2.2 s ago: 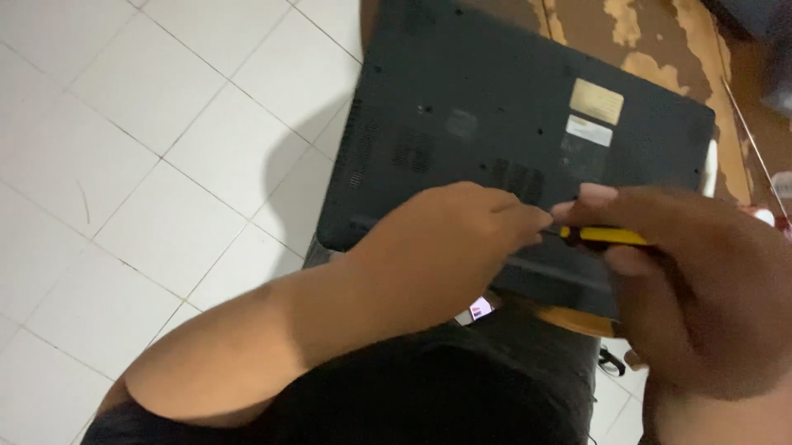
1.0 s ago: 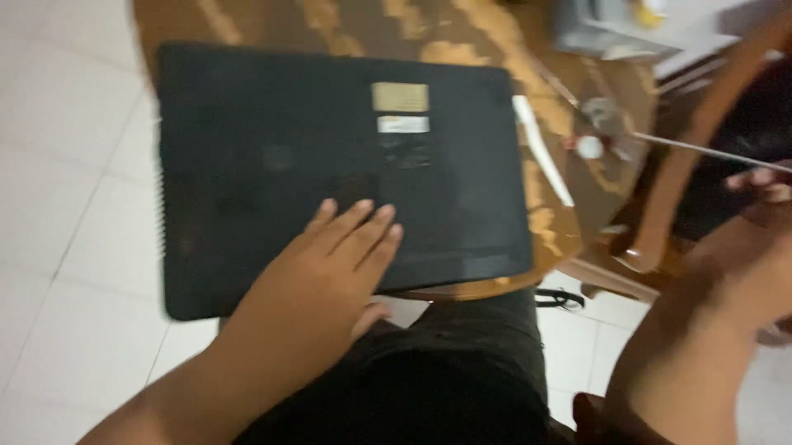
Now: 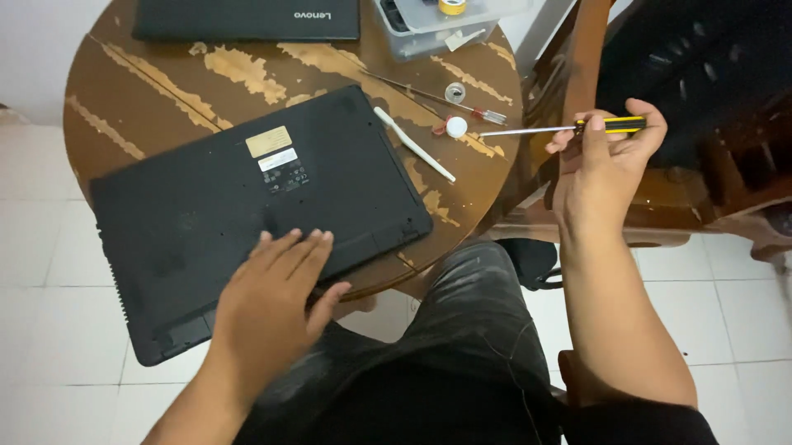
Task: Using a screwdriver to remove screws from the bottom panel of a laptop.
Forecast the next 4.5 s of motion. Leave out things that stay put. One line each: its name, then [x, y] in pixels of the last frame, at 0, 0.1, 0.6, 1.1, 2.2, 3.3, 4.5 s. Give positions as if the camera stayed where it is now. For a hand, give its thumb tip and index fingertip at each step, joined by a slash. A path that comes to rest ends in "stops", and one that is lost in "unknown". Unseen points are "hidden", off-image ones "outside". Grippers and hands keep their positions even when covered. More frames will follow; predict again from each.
black upside-down laptop: [254, 220] [254, 220] [254, 220] [254, 220] [263, 193] [240, 204] [208, 227]
yellow and black screwdriver: [575, 127] [568, 136] [553, 204] [560, 242] [211, 258] hidden [159, 277]
left hand: [345, 285]/[331, 239] [359, 285]/[351, 241] [433, 284]/[425, 251] [419, 283]/[417, 281] [149, 342]/[168, 320] [132, 332]/[155, 352] [86, 356]/[123, 368]
right hand: [596, 115]/[627, 108] [593, 122]/[622, 112] [581, 190]/[616, 159] [579, 234]/[639, 212] [194, 242]/[195, 238] unknown

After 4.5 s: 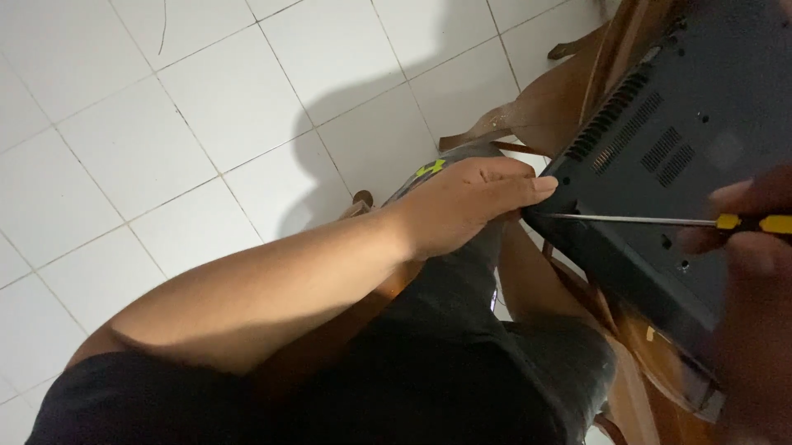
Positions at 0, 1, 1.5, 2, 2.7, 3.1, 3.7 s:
black upside-down laptop: [712, 185] [700, 188] [707, 183] [712, 181] [741, 182] [751, 182] [755, 179]
yellow and black screwdriver: [712, 224] [704, 230] hidden hidden [696, 245] [682, 253] [698, 234]
left hand: [551, 178]/[529, 217] [550, 178]/[514, 217] [553, 176]/[505, 213] [549, 170]/[495, 202] [556, 177]/[521, 217] [558, 175]/[537, 217] [556, 174]/[554, 210]

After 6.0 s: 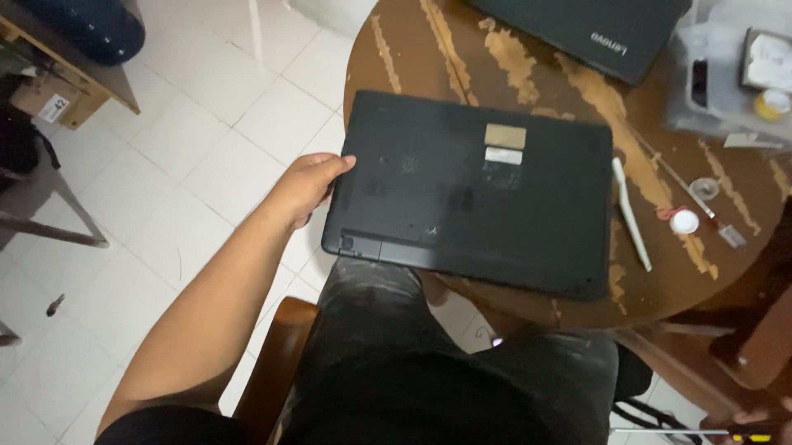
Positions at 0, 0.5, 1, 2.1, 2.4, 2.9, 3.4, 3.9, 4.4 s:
black upside-down laptop: [470, 192] [460, 206] [460, 205] [421, 216] [432, 228] [444, 208] [484, 231] [484, 225] [470, 211]
yellow and black screwdriver: hidden [727, 404] [734, 378] [669, 430] [633, 360] [691, 240] [631, 305] [581, 359] outside
left hand: [354, 160]/[352, 176] [359, 135]/[339, 158] [372, 95]/[368, 90] [329, 167]/[319, 167] [315, 202]/[305, 180] [300, 258]/[291, 258] [350, 308]/[348, 312] [368, 317]/[371, 320] [385, 328]/[385, 345]

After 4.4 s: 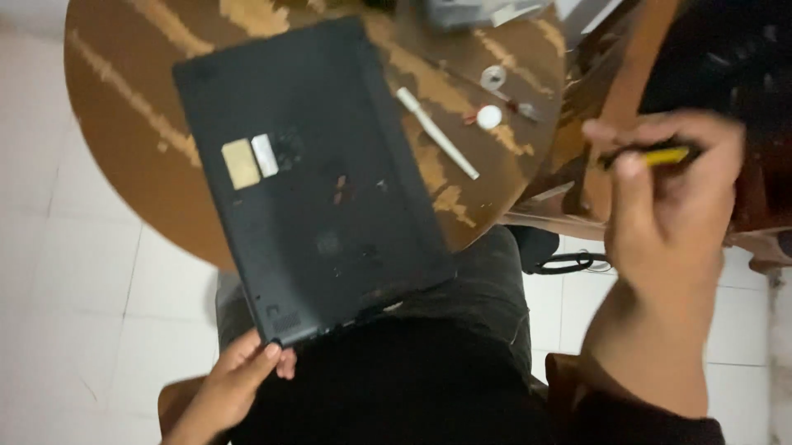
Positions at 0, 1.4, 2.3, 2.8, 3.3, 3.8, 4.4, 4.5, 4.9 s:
black upside-down laptop: [312, 185] [319, 171] [327, 161] stops
yellow and black screwdriver: [625, 158] [586, 51] [477, 131] [446, 165] [454, 174] [449, 189] [446, 198] [445, 198] [410, 227]
left hand: [277, 347]/[290, 360] [291, 319]/[309, 321] [322, 240]/[307, 192] [343, 233]/[348, 214] [340, 234]/[342, 227] [342, 237]/[343, 238] [319, 265]/[319, 238] [310, 267]/[308, 233] [197, 314]/[204, 300]
right hand: [630, 155]/[645, 133] [610, 38]/[626, 38] [526, 99]/[516, 105] [481, 134]/[481, 137] [493, 148]/[501, 140] [484, 175]/[499, 155] [488, 190]/[489, 163] [478, 192]/[467, 175] [424, 221]/[420, 195]

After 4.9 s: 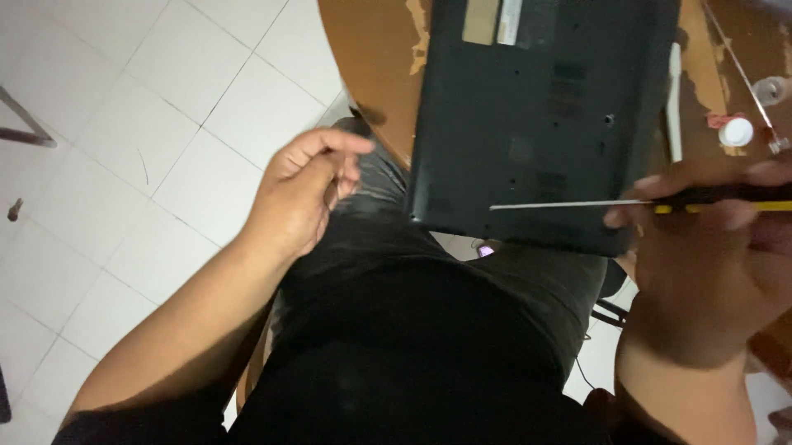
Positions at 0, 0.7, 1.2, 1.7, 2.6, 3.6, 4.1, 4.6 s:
black upside-down laptop: [544, 87] [529, 82] [513, 85] [519, 81] [526, 81] [528, 84] [532, 83] [537, 104]
yellow and black screwdriver: [656, 203] [455, 195] [438, 201] [422, 231] [414, 229] [422, 226] [419, 223] [738, 276]
left hand: [345, 165]/[367, 155] [404, 229]/[414, 232] [401, 228]/[384, 250] [401, 227]/[373, 247] [400, 233]/[387, 244] [398, 232]/[374, 247] [402, 234]/[381, 247] [341, 187]/[367, 154]
right hand: [682, 205]/[708, 174] [462, 189]/[484, 161] [444, 200]/[457, 171] [453, 249]/[418, 220] [423, 261]/[406, 234] [450, 255]/[423, 209] [447, 236]/[418, 220] outside/[771, 320]

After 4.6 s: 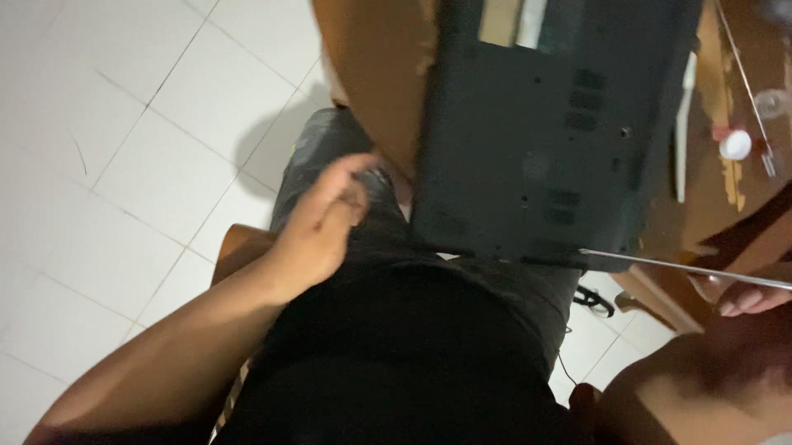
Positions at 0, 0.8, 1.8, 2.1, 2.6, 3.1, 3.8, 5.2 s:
yellow and black screwdriver: [730, 276] [749, 358] [748, 340] [709, 300] [648, 286] [627, 272] [606, 276] [601, 295]
left hand: [347, 198]/[376, 161] [560, 322]/[575, 310] [553, 295]/[597, 240] [523, 218]/[539, 151] [500, 203]/[516, 128] [503, 203]/[519, 131] [551, 282]/[568, 261] [552, 282]/[573, 270]
right hand: outside/[758, 317] outside/[738, 338] outside/[773, 327] [734, 304]/[719, 282] [641, 286]/[650, 258] [613, 281]/[617, 243] [562, 275]/[617, 238] [580, 314]/[624, 267]

